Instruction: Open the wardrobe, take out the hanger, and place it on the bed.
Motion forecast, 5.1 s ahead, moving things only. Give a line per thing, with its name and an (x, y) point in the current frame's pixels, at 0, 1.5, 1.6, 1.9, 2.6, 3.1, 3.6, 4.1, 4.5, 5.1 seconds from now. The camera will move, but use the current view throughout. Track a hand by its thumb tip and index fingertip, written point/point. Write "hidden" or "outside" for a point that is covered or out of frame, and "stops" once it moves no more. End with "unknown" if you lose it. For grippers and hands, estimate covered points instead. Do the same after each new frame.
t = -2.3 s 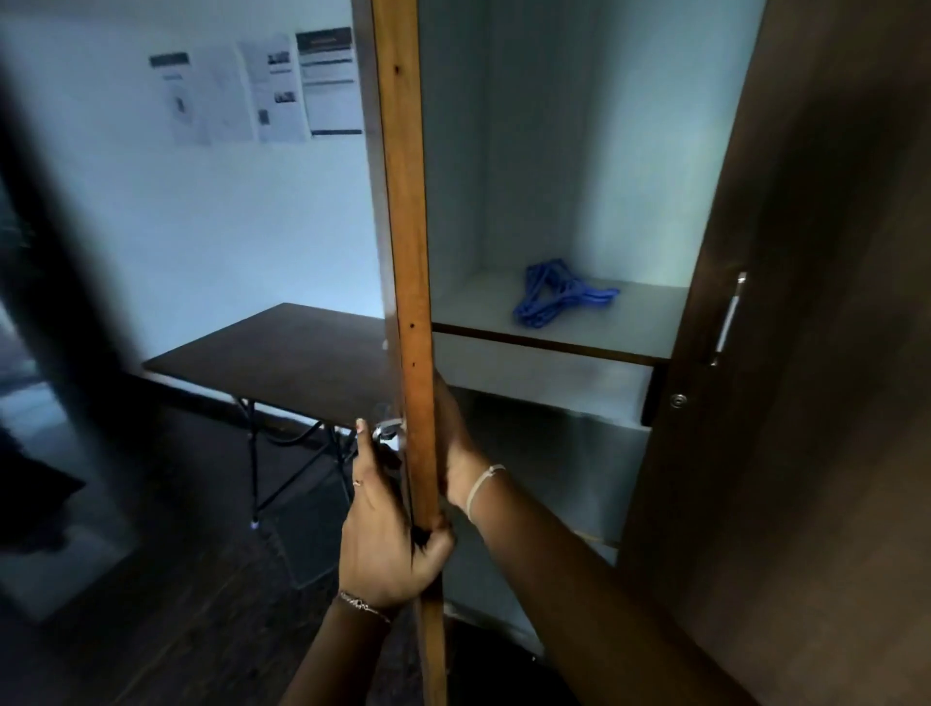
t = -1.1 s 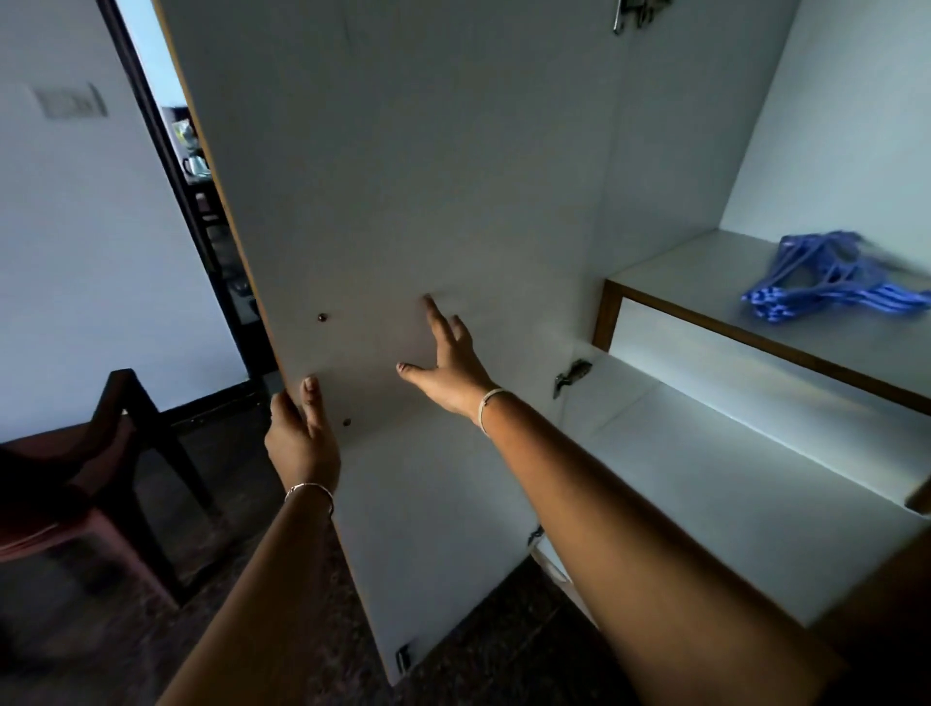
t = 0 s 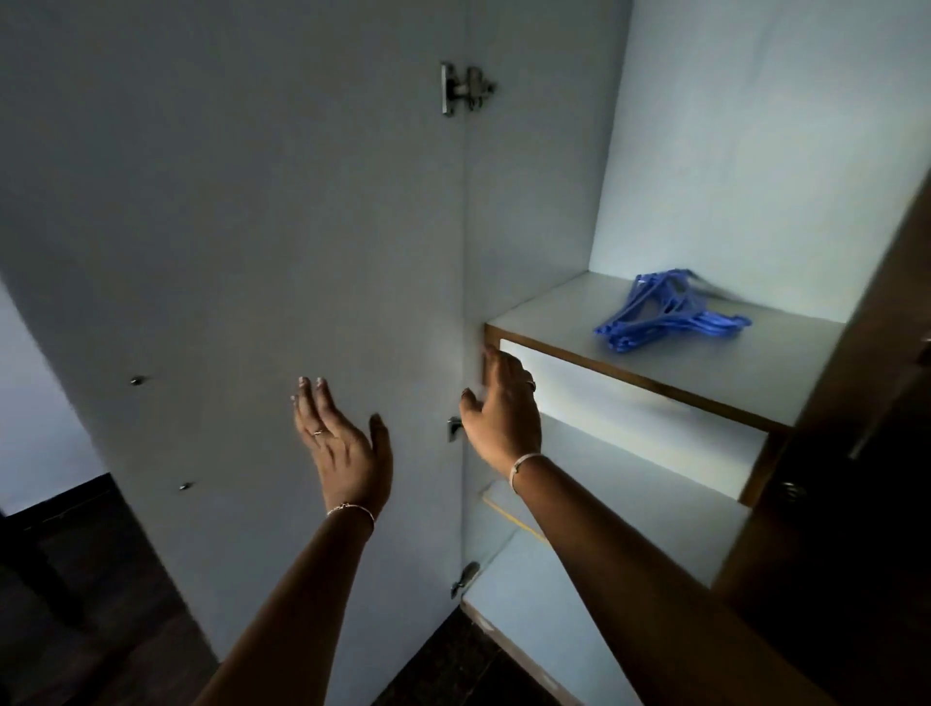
wooden wardrobe door with white inner face: (858, 509) outside outside outside hidden hidden hidden hidden hidden hidden
left hand: (372, 416)/(319, 384) (820, 400)/(852, 438) (842, 434)/(872, 469) outside unknown
right hand: (469, 394)/(487, 348) (927, 443)/outside outside outside unknown

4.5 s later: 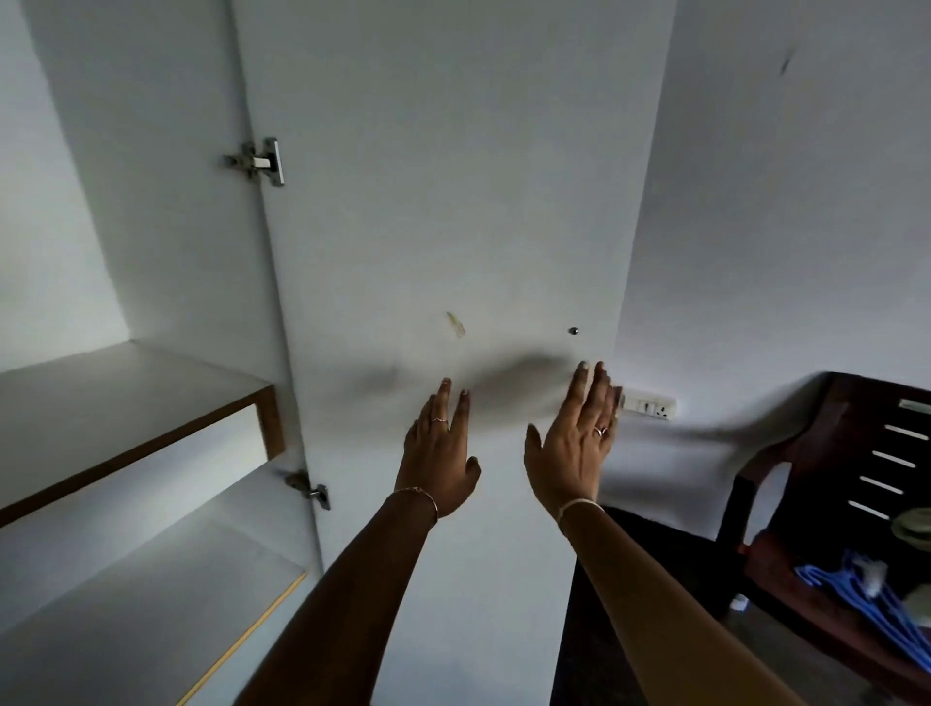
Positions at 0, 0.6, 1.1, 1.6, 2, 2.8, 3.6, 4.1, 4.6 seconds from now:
left hand: (474, 451)/(463, 386) (115, 628)/(57, 539) outside outside outside outside outside unknown
right hand: (535, 428)/(591, 367) (227, 579)/(248, 479) outside outside outside outside outside outside unknown

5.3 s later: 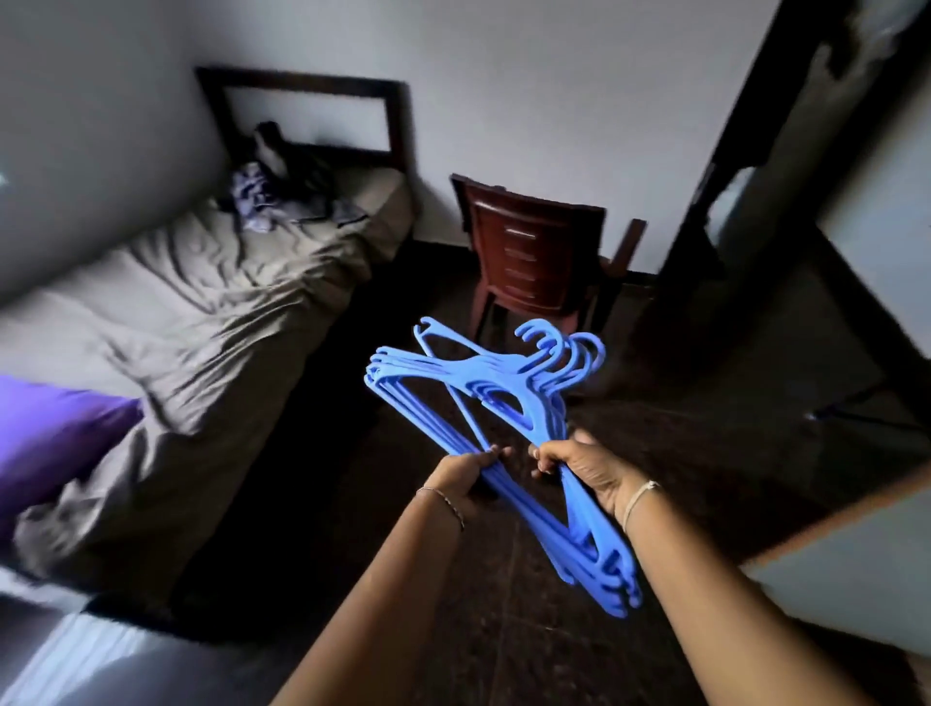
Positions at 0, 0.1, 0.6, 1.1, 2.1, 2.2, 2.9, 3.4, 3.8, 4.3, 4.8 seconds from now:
bunch of blue plastic hangers: (502, 422) (438, 402) (283, 302) (237, 228) (180, 160) (176, 158) (167, 191) (176, 216) (186, 223) (192, 227) (180, 232)
left hand: (499, 451)/(512, 458) (444, 431)/(456, 436) (287, 332)/(293, 325) (247, 248)/(246, 243) (197, 173)/(204, 167) (197, 169)/(202, 162) (187, 191)/(189, 186) (190, 209)/(189, 207) (192, 213)/(197, 215) (208, 215)/(212, 218) (218, 203)/(221, 204)
right hand: (538, 464)/(531, 453) (475, 435)/(473, 428) (324, 317)/(317, 305) (304, 240)/(301, 233) (234, 153)/(237, 154) (231, 151)/(237, 154) (209, 168)/(223, 172) (224, 191)/(232, 188) (232, 196)/(237, 191) (236, 203)/(236, 200) (244, 198)/(243, 199)

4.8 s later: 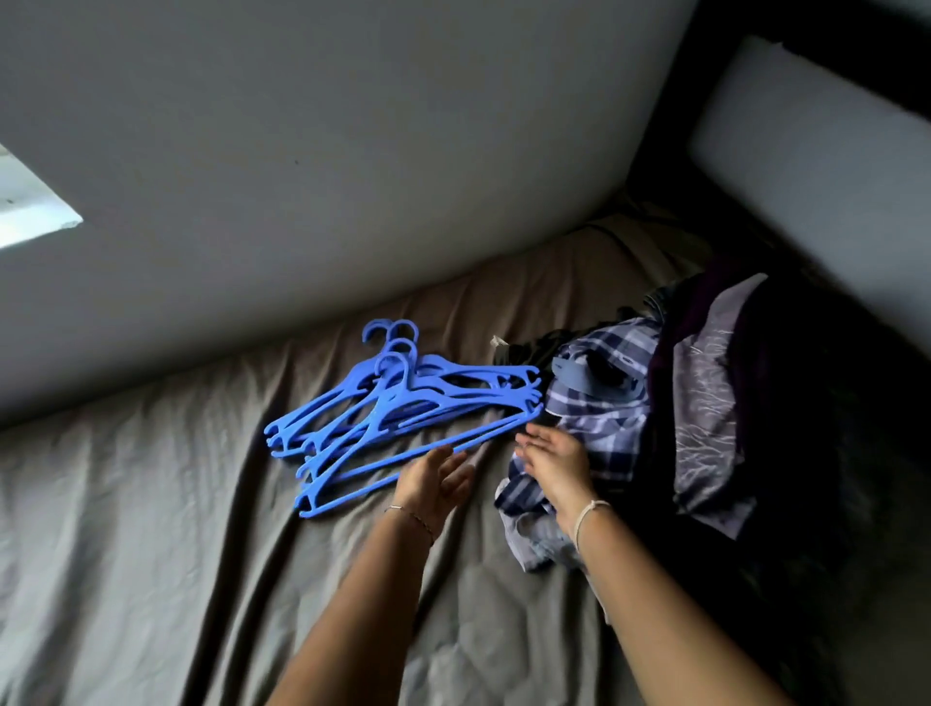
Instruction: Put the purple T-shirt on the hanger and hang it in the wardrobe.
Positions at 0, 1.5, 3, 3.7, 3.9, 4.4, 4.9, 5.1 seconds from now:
purple T-shirt with tree print: (720, 400) (720, 400) (797, 454) outside hidden hidden hidden hidden
left hand: (450, 452)/(458, 450) (645, 632)/(651, 628) (773, 500)/(747, 460) unknown
right hand: (526, 454)/(526, 436) (759, 651)/(742, 615) outside unknown

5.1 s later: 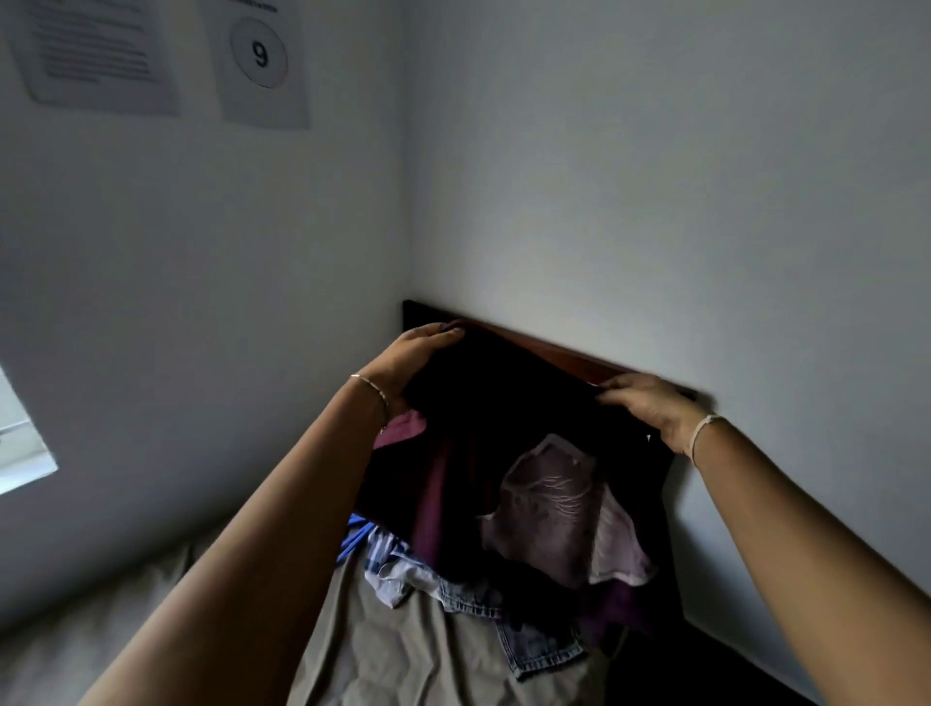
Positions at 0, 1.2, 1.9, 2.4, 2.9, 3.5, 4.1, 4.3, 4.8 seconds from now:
purple T-shirt with tree print: (524, 480) (465, 488) (458, 519) (469, 489) (416, 483) (340, 523) (431, 491) (440, 474) (423, 515)
left hand: (464, 334)/(474, 334) (447, 473)/(442, 451) (502, 394)/(494, 396) (457, 341)/(460, 342) (374, 362)/(394, 367) (256, 470)/(276, 473) (362, 471)/(340, 494) (376, 440)/(365, 439) (353, 403)/(350, 406)
right hand: (595, 404)/(593, 399) (469, 313)/(467, 300) (503, 345)/(496, 333) (520, 525)/(512, 541) (467, 539)/(419, 559) (419, 461)/(415, 463) (429, 409)/(408, 410) (437, 382)/(413, 414) (443, 415)/(447, 397)

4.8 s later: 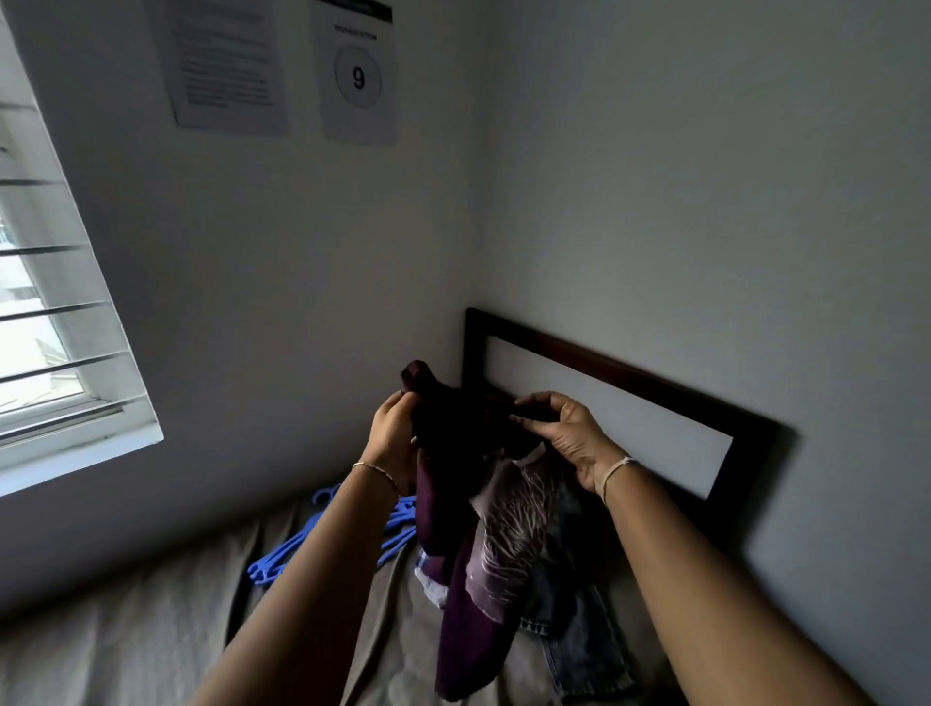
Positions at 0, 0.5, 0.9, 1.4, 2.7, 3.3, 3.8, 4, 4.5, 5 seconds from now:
purple T-shirt with tree print: (487, 517) (484, 518) (451, 527) (457, 527) (485, 522) (420, 542) (432, 566) (433, 584) (430, 619) (427, 620)
left hand: (428, 403)/(426, 405) (403, 371)/(421, 377) (454, 346)/(453, 348) (463, 357)/(469, 359) (395, 338)/(392, 343) (338, 445)/(337, 453) (366, 541)/(362, 541) (369, 572)/(367, 570) (318, 595)/(311, 584) (318, 593)/(310, 588)
right hand: (512, 422)/(516, 404) (547, 414)/(556, 384) (512, 441)/(530, 428) (469, 383)/(456, 391) (534, 406)/(534, 414) (455, 422)/(451, 436) (441, 469)/(433, 476) (440, 491)/(431, 498) (434, 523)/(435, 532) (433, 531)/(430, 535)

